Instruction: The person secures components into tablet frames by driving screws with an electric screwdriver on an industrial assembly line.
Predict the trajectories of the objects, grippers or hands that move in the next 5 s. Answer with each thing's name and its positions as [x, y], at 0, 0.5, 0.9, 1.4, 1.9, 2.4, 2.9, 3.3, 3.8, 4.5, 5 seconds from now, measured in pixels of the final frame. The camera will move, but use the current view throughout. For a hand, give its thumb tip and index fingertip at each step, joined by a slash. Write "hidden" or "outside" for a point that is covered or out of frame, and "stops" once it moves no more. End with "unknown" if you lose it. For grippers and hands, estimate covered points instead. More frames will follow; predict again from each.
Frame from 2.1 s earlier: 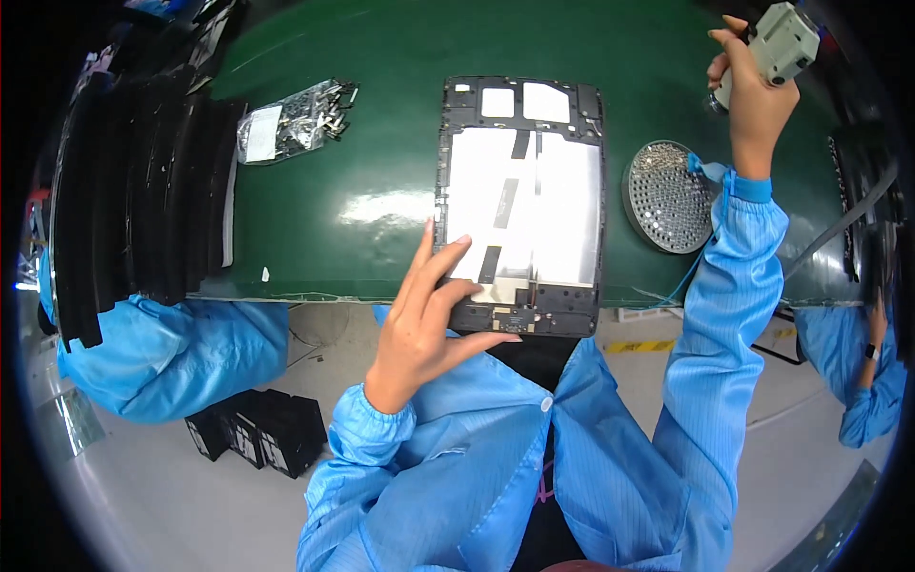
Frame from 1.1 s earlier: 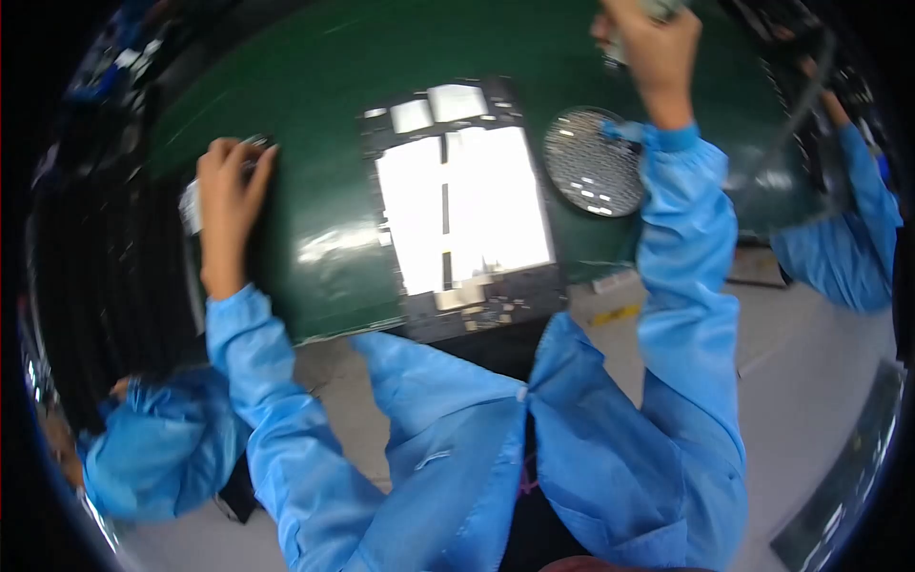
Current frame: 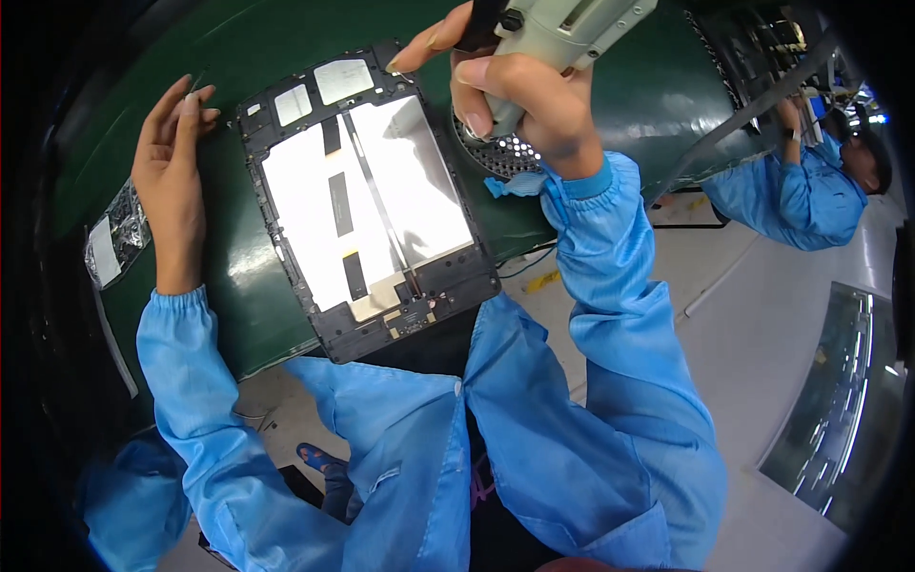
electric screwdriver: [558, 43] [534, 41] [520, 34] [513, 30] [517, 29] [556, 0] [234, 66] [222, 79] [226, 94] [227, 100] [219, 118]
small black component: [196, 83] [200, 90] [194, 90] [194, 91] [232, 78] [267, 97] [268, 105] [274, 110] hidden hidden hidden
left hand: [191, 100]/[193, 82] [193, 106]/[194, 92] [189, 108]/[189, 95] [188, 107]/[188, 94] [217, 88]/[221, 74] [249, 104]/[260, 97] [253, 120]/[263, 109] [256, 120]/[262, 106] [255, 120]/[262, 107] [254, 120]/[262, 109] [253, 124]/[260, 114]
right hand: [468, 68]/[431, 47] [459, 63]/[428, 47] [456, 69]/[426, 62] [446, 66]/[418, 56] [446, 68]/[417, 42] [460, 10]/outside [180, 24]/[165, 29] [170, 29]/[155, 38] [176, 43]/[163, 49] [174, 39]/[163, 51] [157, 64]/[158, 89]

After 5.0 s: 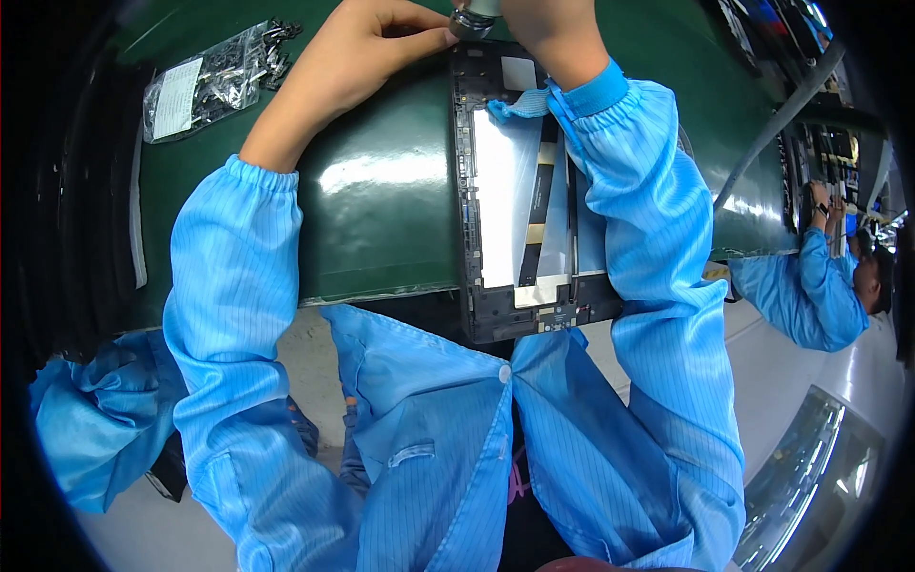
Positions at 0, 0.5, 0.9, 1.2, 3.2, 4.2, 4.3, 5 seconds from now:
electric screwdriver: [479, 11] outside outside [787, 19] [744, 13] [760, 60] [762, 64] [769, 50]
black tablet frame: [540, 197] [540, 197] [539, 198] [484, 189] outside stops
black tablet frame: hidden hidden hidden hidden outside [495, 158] [500, 191] [541, 224]
left hand: [435, 41]/[436, 37] [363, 62]/[361, 88] [495, 281]/[521, 268] [414, 321]/[409, 281] outside [410, 150]/[345, 90] [428, 204]/[364, 133] [290, 51]/[281, 43]
right hand: outside outside outside outside [734, 42]/[769, 48] [754, 30]/[752, 27] [749, 28]/[746, 24] [734, 24]/[733, 17]

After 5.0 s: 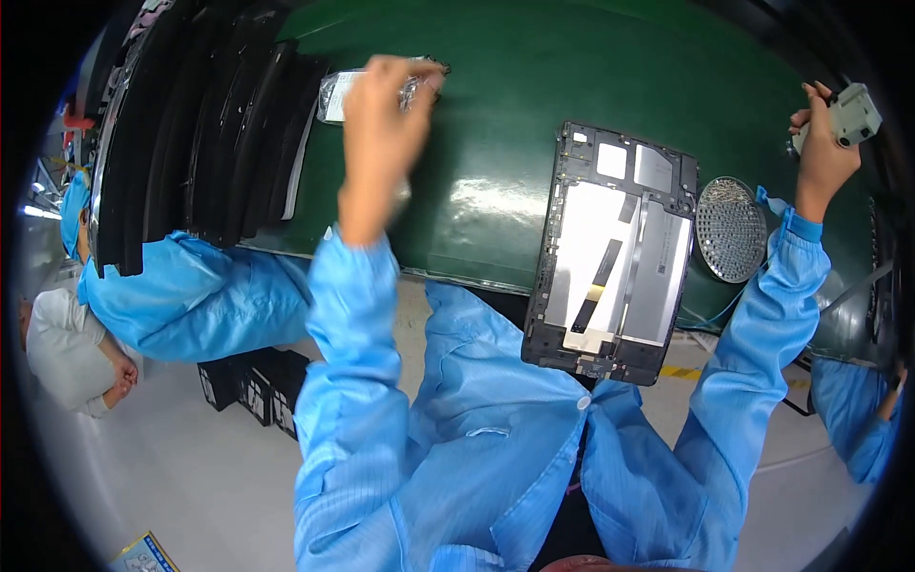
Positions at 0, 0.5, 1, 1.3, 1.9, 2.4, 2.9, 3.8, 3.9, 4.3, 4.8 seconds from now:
electric screwdriver: [844, 117] [789, 136] [823, 199] [805, 197] [793, 196] [766, 199] [766, 200] [634, 114] [612, 110] [584, 105] [581, 107]
small black component: hidden hidden [395, 5] [469, 36] [487, 30] [498, 38] [503, 38] [576, 119] [584, 120] [578, 127] hidden
left hand: [442, 85]/[435, 77] [414, 55]/[407, 56] [388, 6]/outside [460, 27]/[460, 11] [476, 42]/[480, 23] [480, 49]/[482, 28] [486, 48]/[488, 27] [549, 115]/[556, 115] [555, 116]/[561, 115] [548, 120]/[545, 117] [552, 118]/[554, 113]
right hand: [811, 89]/[811, 83] [794, 80]/[793, 72] [779, 175]/[763, 150] [768, 171]/[760, 134] [764, 172]/[751, 137] [765, 165]/[749, 134] [765, 166]/[756, 131] [621, 21]/[592, 4] [601, 7]/outside [569, 14]/outside [571, 23]/[546, 12]

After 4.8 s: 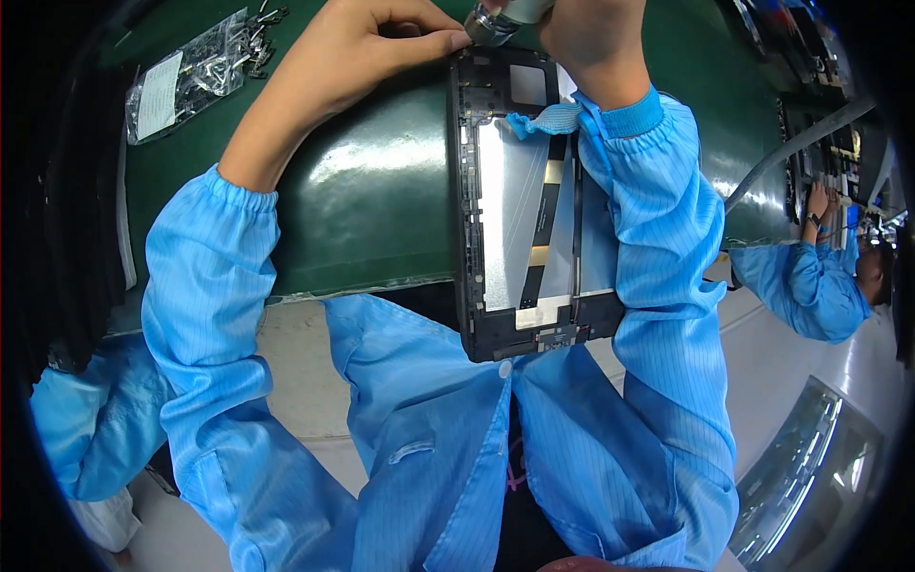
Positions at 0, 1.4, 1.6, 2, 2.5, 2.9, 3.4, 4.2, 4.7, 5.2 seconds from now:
electric screwdriver: [515, 11] [496, 0] outside outside [813, 61] [798, 52] [778, 20] [763, 17] [807, 58] [790, 50]
black tablet frame: [543, 207] [543, 207] [543, 207] [536, 198] outside outside outside stops
black tablet frame: hidden hidden hidden hidden hidden outside outside outside outside [543, 210]
left hand: [440, 42]/[438, 36] [436, 42]/[430, 36] outside/[367, 22] [452, 283]/[476, 278] outside outside outside outside unknown
right hand: outside outside outside outside [785, 35]/[778, 17] [766, 26]/[762, 12] [764, 21]/[773, 18] [749, 34]/[778, 37] [789, 52]/[796, 55] [763, 26]/[761, 20]

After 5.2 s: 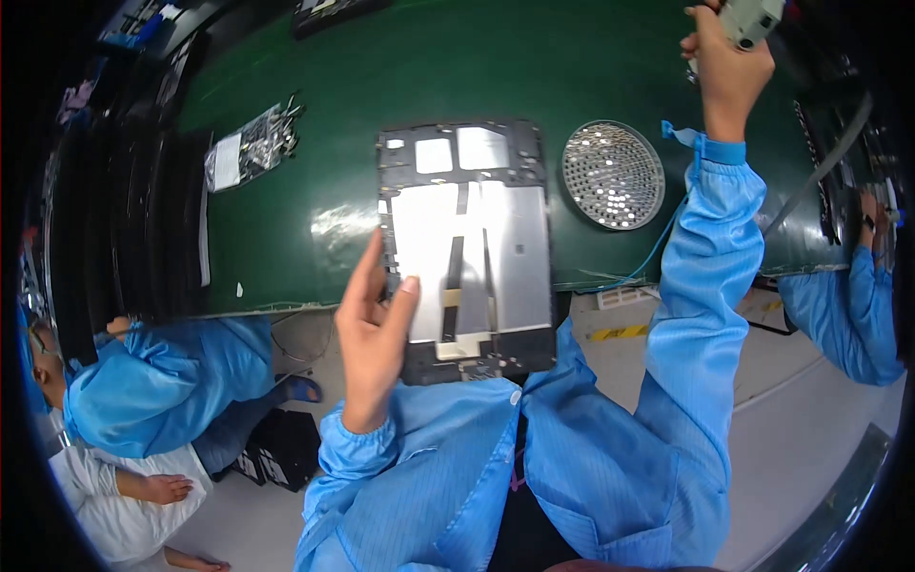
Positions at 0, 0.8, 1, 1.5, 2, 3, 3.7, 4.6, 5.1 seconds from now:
electric screwdriver: [743, 23] [731, 21] [722, 55] [680, 98] [661, 111] [671, 107] [431, 79] [390, 97] [391, 98]
small black component: hidden hidden [265, 60] [386, 64] [387, 59] [402, 67] [438, 111] [437, 123] hidden
left hand: [412, 279]/[377, 232] [302, 86]/[296, 82] [256, 65]/[255, 59] [375, 73]/[379, 55] [378, 75]/[381, 54] [387, 76]/[392, 59] [411, 119]/[418, 115] [414, 126]/[419, 121] [409, 127]/[415, 119]
right hand: [703, 8]/[705, 2] [682, 12]/outside [671, 36]/[654, 16] [632, 89]/[607, 78] [624, 88]/[599, 57] [630, 82]/[612, 43] outside [343, 50]/[327, 49] [353, 59]/[336, 60]

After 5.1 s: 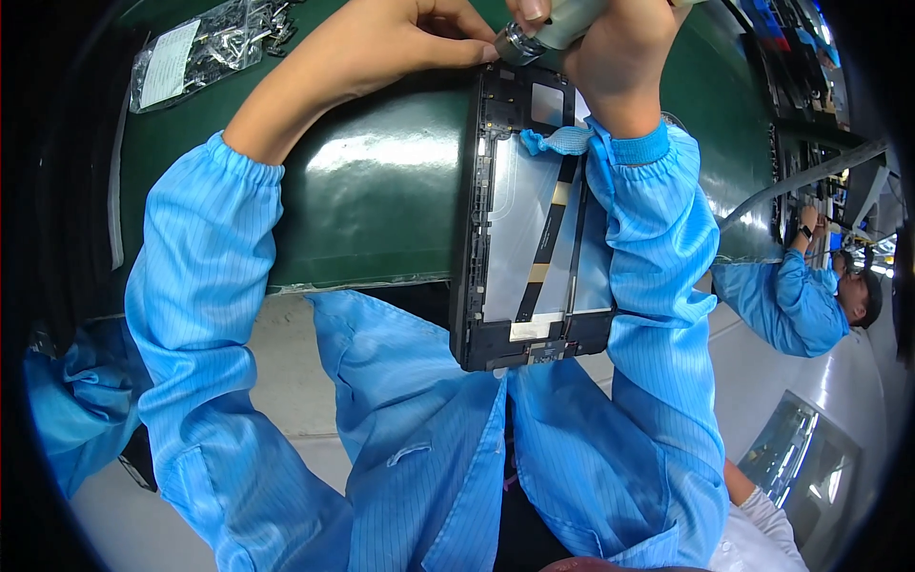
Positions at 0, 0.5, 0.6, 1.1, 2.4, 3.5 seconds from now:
electric screwdriver: [560, 20] [531, 33] [529, 31] [538, 17] [788, 71] [772, 48]
black tablet frame: [543, 222] [543, 222] [543, 222] [543, 222] outside outside
left hand: [489, 56]/[487, 48] [489, 56]/[483, 51] [483, 55]/[474, 50] [466, 47]/[467, 43] outside outside
right hand: outside outside outside outside [764, 47]/[760, 37] [752, 54]/[750, 51]

